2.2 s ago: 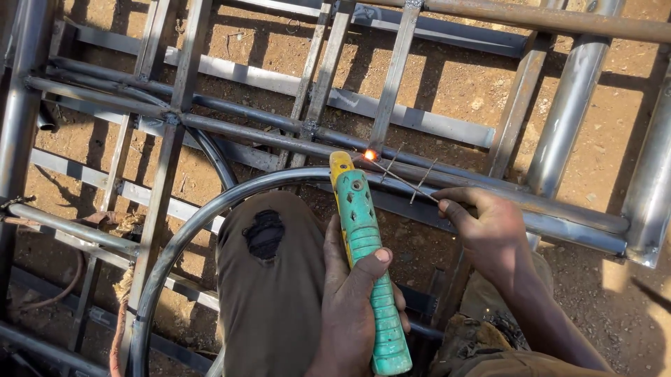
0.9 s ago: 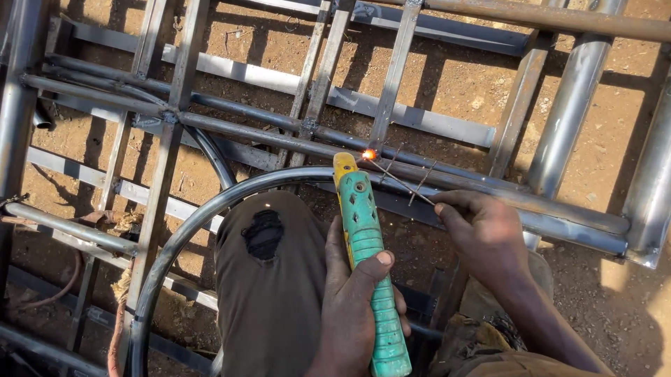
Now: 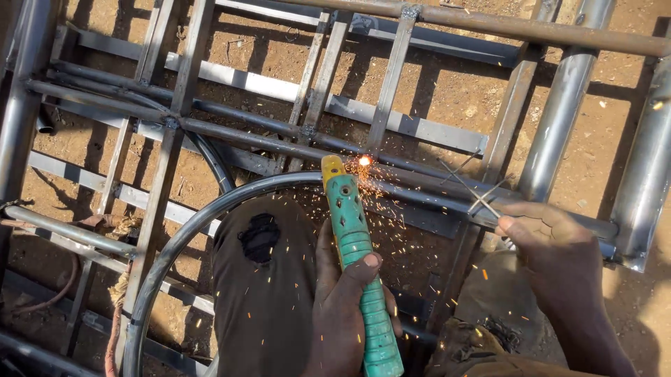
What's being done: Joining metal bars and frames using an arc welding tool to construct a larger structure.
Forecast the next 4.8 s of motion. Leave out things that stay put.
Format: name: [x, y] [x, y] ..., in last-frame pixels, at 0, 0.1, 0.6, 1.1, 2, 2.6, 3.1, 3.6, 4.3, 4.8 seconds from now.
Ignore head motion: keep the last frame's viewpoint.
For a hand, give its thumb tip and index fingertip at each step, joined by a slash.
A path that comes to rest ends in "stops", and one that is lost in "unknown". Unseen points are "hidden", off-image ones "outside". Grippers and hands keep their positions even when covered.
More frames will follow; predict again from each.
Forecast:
green and yellow electrode holder: [356, 249] [356, 249] [104, 246] outside [323, 248] [339, 247] [340, 245] [330, 253] [343, 252] [336, 245]
thin metal rod with cross pieces: [474, 195] [464, 192] [464, 182] [435, 183] [417, 193] [405, 196] [406, 196] [404, 197] stops
left hand: [371, 251]/[332, 215] [370, 255]/[331, 218] [118, 327]/[148, 310] outside [328, 290]/[304, 247] [341, 287]/[315, 244] [341, 286]/[317, 246] [343, 291]/[332, 264] [358, 291]/[341, 265] [347, 279]/[301, 215]
right hand: [486, 223]/[485, 213] [487, 220]/[486, 211] [501, 214]/[491, 208] [469, 205]/[477, 196] [453, 212]/[448, 202] [437, 216]/[432, 211] [437, 218]/[432, 212] [434, 219]/[428, 213] [431, 220]/[428, 215] [429, 222]/[428, 218]

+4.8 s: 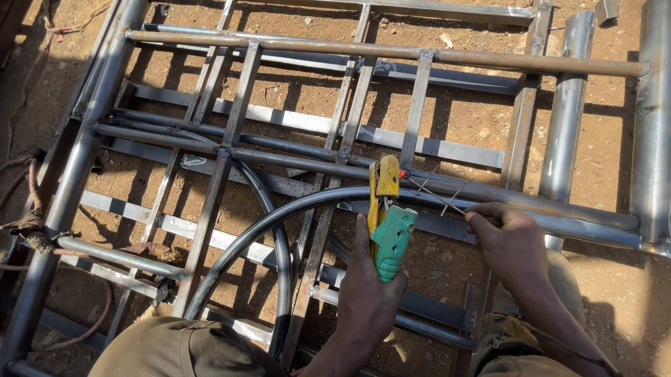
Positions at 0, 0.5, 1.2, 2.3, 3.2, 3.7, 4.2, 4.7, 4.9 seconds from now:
green and yellow electrode holder: [390, 241] [393, 246] [381, 243] [376, 238] [382, 244] stops
left hand: [403, 271]/[355, 216] [401, 282]/[357, 222] [387, 282]/[350, 223] [376, 277]/[356, 214] [387, 283]/[355, 225] stops
right hand: [471, 216]/[467, 215] [475, 217]/[470, 216] [472, 219]/[469, 219] [470, 218]/[466, 219] [466, 218]/[463, 220] [468, 218]/[465, 225] [470, 216]/[467, 216] [472, 202]/[469, 200] [472, 198]/[474, 195]

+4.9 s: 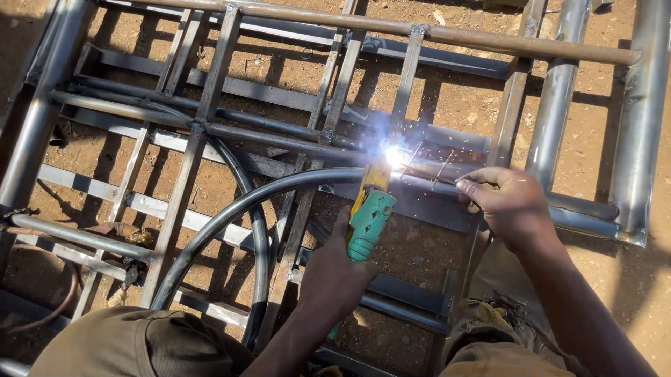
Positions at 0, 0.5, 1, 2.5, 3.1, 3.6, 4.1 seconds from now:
green and yellow electrode holder: [368, 228] [367, 228] [371, 229] [368, 227] [360, 225] stops
left hand: [372, 267]/[344, 208] [371, 268]/[344, 206] [373, 268]/[346, 206] [371, 266]/[339, 205] [366, 267]/[336, 204] [353, 271]/[332, 208] [353, 265]/[333, 204]
right hand: [461, 184]/[463, 181] [459, 182]/[459, 183] [462, 181]/[459, 190] [464, 194]/[461, 193] [457, 195]/[454, 193] [457, 198]/[455, 195] [451, 192]/[447, 190]

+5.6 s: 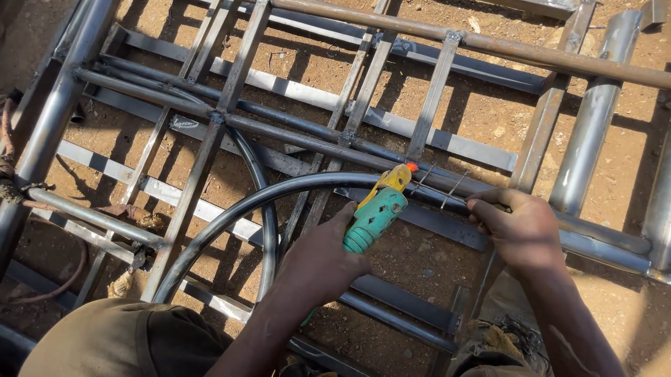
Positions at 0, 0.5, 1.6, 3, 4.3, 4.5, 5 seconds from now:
green and yellow electrode holder: [371, 220] [371, 220] [374, 222] [375, 216] [365, 234] [364, 236] [365, 229]
left hand: [364, 263]/[353, 200] [362, 264]/[354, 198] [369, 266]/[356, 200] [365, 259]/[356, 201] [357, 284]/[350, 213] [352, 280]/[348, 210] [360, 276]/[349, 207]
right hand: [471, 203]/[466, 204] [470, 203]/[466, 203] [470, 203]/[467, 205] [477, 202]/[467, 208] [478, 215]/[472, 219] [476, 213]/[471, 216] [472, 217]/[467, 224]

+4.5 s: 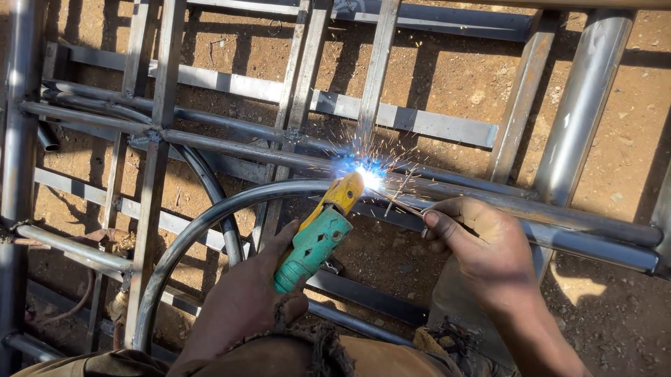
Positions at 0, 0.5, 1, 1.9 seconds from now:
green and yellow electrode holder: [312, 247] [305, 244] [308, 245] [287, 227]
thin metal rod with cross pieces: [395, 202] [392, 204] [394, 204] [482, 162]
left hand: [299, 300]/[293, 220] [295, 302]/[289, 220] [302, 290]/[293, 222] [277, 286]/[271, 203]
right hand: [426, 216]/[426, 216] [423, 220]/[419, 227] [426, 220]/[422, 227] [506, 199]/[498, 189]

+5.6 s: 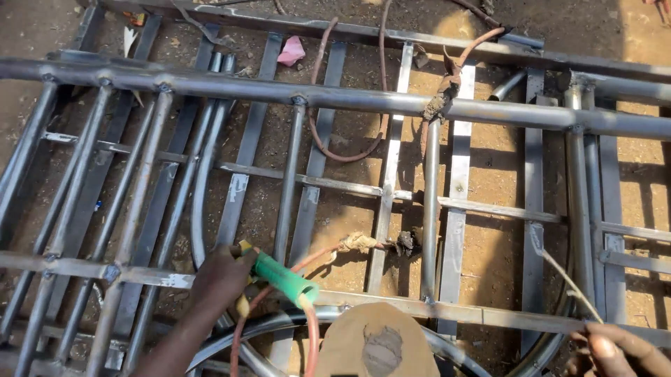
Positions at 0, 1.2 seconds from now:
left hand: [257, 246]/[246, 260] outside

